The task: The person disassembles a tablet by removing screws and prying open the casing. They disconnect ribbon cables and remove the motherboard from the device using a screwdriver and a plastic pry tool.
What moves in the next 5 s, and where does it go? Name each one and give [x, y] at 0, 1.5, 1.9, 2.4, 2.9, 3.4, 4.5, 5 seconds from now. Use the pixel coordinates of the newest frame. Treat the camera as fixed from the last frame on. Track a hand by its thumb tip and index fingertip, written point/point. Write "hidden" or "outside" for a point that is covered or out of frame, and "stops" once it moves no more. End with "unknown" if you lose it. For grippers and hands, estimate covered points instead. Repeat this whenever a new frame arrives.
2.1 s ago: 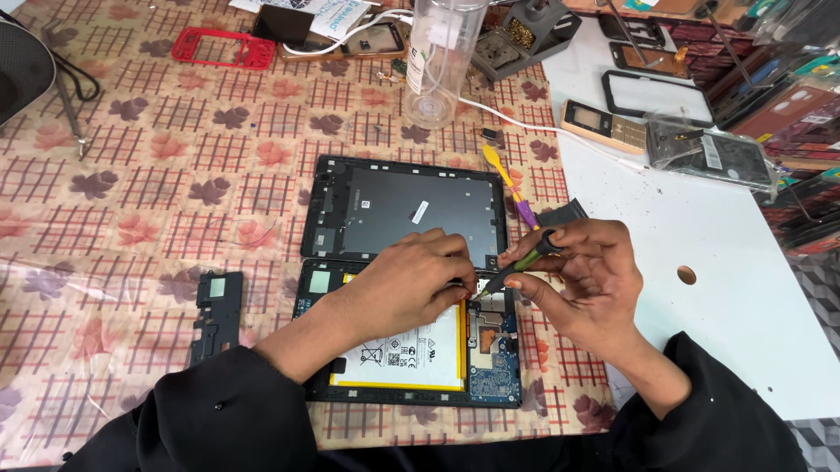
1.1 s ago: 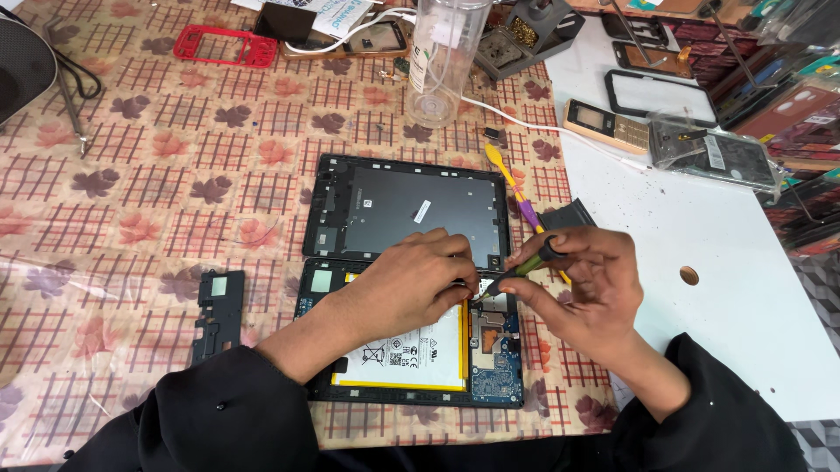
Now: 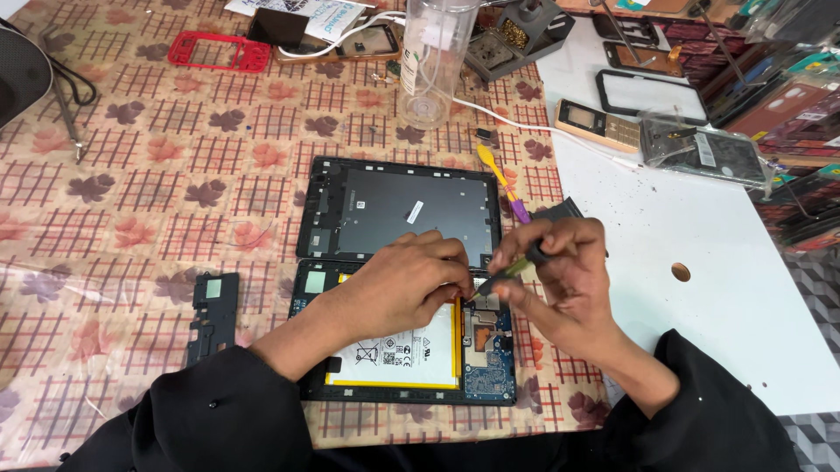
black and green precision screwdriver: [508, 273] [533, 273] [534, 273] [540, 293] [538, 286] [536, 281] stops
left hand: [458, 298]/[461, 300] [401, 232]/[404, 225] [421, 239]/[420, 232] [476, 327]/[493, 310] [472, 330]/[486, 318] [473, 329]/[486, 317] [471, 328]/[488, 313] [480, 322]/[493, 311]
right hand: [504, 284]/[548, 241] [537, 289]/[565, 243] [539, 288]/[566, 245] [549, 308]/[574, 279] [542, 304]/[567, 268] [538, 303]/[561, 258] [531, 292]/[567, 244] [538, 292]/[569, 242]

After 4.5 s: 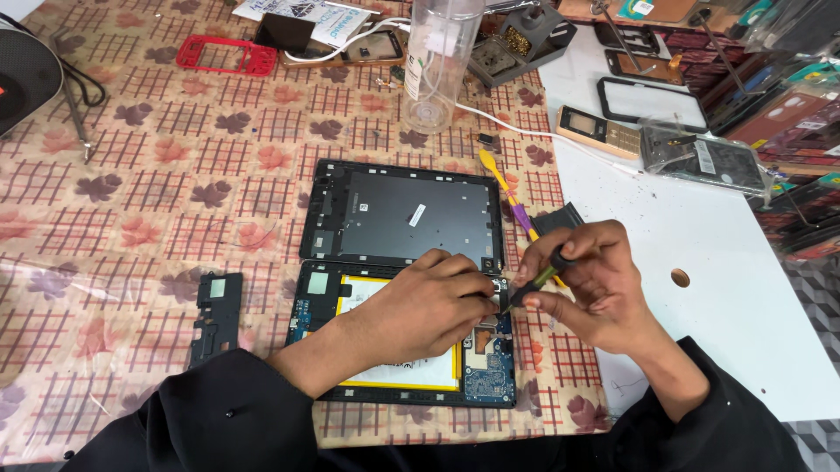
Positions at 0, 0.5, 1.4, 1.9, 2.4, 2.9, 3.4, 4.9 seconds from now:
black and green precision screwdriver: [535, 282] [536, 280] [540, 280] [537, 282] [540, 275] [581, 259] [585, 252] [540, 244]
left hand: [471, 331]/[489, 317] [481, 325]/[493, 314] [478, 331]/[493, 314] [485, 318]/[497, 309] [488, 317]/[493, 309] [487, 325]/[506, 301] [497, 317]/[494, 304] [454, 276]/[462, 268]
right hand: [532, 296]/[568, 249] [539, 296]/[570, 247] [541, 296]/[574, 250] [539, 295]/[566, 252] [548, 283]/[586, 242] [581, 269]/[641, 224] [584, 260]/[646, 217] [540, 255]/[576, 208]

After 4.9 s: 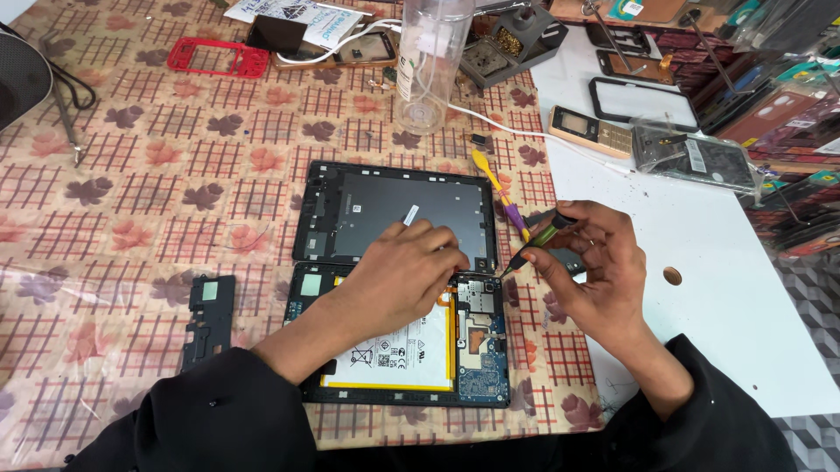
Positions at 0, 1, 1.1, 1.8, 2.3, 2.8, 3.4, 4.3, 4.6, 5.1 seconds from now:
black and green precision screwdriver: [534, 244] [535, 248] [535, 254] [536, 249] [529, 244] [545, 232] [538, 237] [556, 231] stops
left hand: [449, 276]/[456, 268] [482, 282]/[494, 277] [481, 280]/[493, 275] [478, 275]/[491, 273] [484, 282]/[491, 275] [491, 286]/[490, 280] [485, 280]/[489, 277] [454, 233]/[444, 221] [477, 332]/[457, 267] [463, 348]/[442, 289]
right hand: [534, 255]/[569, 207] [540, 256]/[573, 220] [538, 254]/[577, 220] [533, 258]/[579, 214] [522, 261]/[562, 209] [534, 249]/[586, 194] [530, 253]/[574, 199] [547, 245]/[603, 191] stops

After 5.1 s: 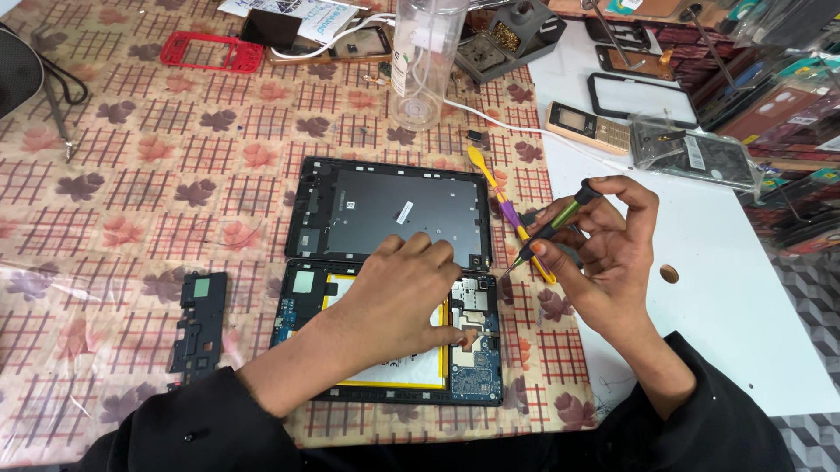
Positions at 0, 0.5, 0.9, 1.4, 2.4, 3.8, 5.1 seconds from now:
black and green precision screwdriver: [547, 231] [542, 234] [501, 303] [515, 304] [527, 310] [519, 293] [493, 328]
left hand: [459, 345]/[438, 286] [456, 340]/[424, 299] [446, 326]/[451, 296] [458, 352]/[460, 321] [473, 345]/[474, 335] [471, 338]/[481, 335] [409, 250]/[430, 238]
right hand: [538, 245]/[594, 189] [534, 249]/[586, 190] [493, 329]/[532, 263] [508, 325]/[540, 266] [530, 314]/[566, 267] [518, 329]/[556, 258] [497, 347]/[520, 297]

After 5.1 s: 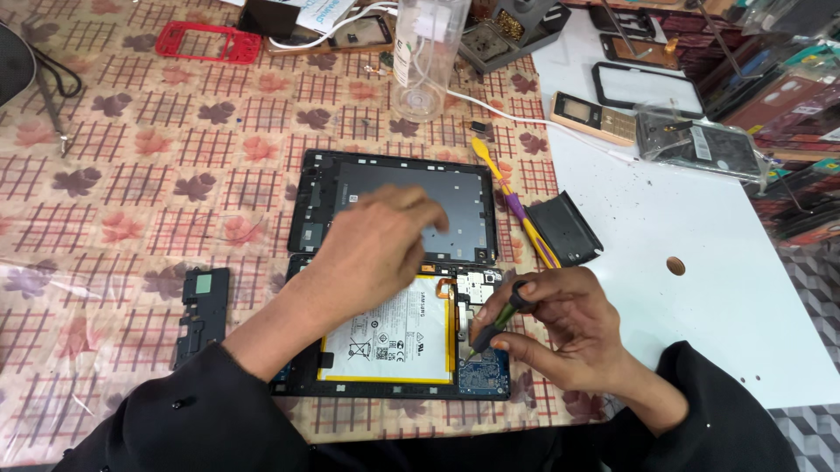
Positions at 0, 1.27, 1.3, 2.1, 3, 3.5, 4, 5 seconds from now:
black and green precision screwdriver: [497, 323] [498, 327] [498, 326] [506, 329] [510, 317] [516, 313] [550, 322] [526, 356]
left hand: [411, 244]/[433, 232] [456, 354]/[449, 337] [455, 353]/[447, 338] [452, 358]/[459, 349] [454, 363]/[453, 359] [460, 372]/[462, 358] [377, 216]/[378, 206] [470, 336]/[474, 319]
right hand: [502, 341]/[525, 291] [503, 356]/[528, 305] [501, 343]/[526, 295] [515, 346]/[546, 306] [513, 331]/[542, 285] [518, 331]/[553, 281] [550, 346]/[579, 280] [523, 385]/[543, 326]

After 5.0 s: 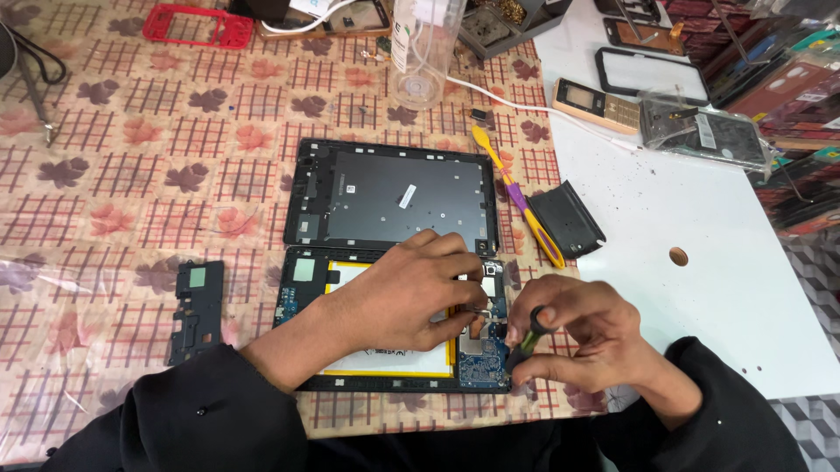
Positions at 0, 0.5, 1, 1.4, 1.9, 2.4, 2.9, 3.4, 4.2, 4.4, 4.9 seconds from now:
black and green precision screwdriver: [526, 347] [559, 376] [533, 371] [543, 375] [533, 366] [536, 369] [598, 293] [595, 248] [538, 275] [547, 271] [548, 254]
left hand: [470, 327]/[475, 311] [479, 390]/[495, 376] [472, 376]/[483, 361] [482, 385]/[489, 369] [475, 388]/[495, 373] [479, 396]/[491, 378] [508, 384]/[510, 358] [402, 193]/[398, 190] [464, 323]/[465, 292] [471, 341]/[463, 285] [478, 328]/[485, 261]
right hand: [524, 377]/[545, 317] [566, 364]/[589, 364] [551, 373]/[569, 362] [557, 374]/[570, 367] [553, 368]/[567, 354] [548, 367]/[569, 362] [607, 310]/[654, 251] [607, 252]/[658, 194] [510, 282]/[504, 236] [518, 272]/[511, 233] [529, 255]/[528, 213]

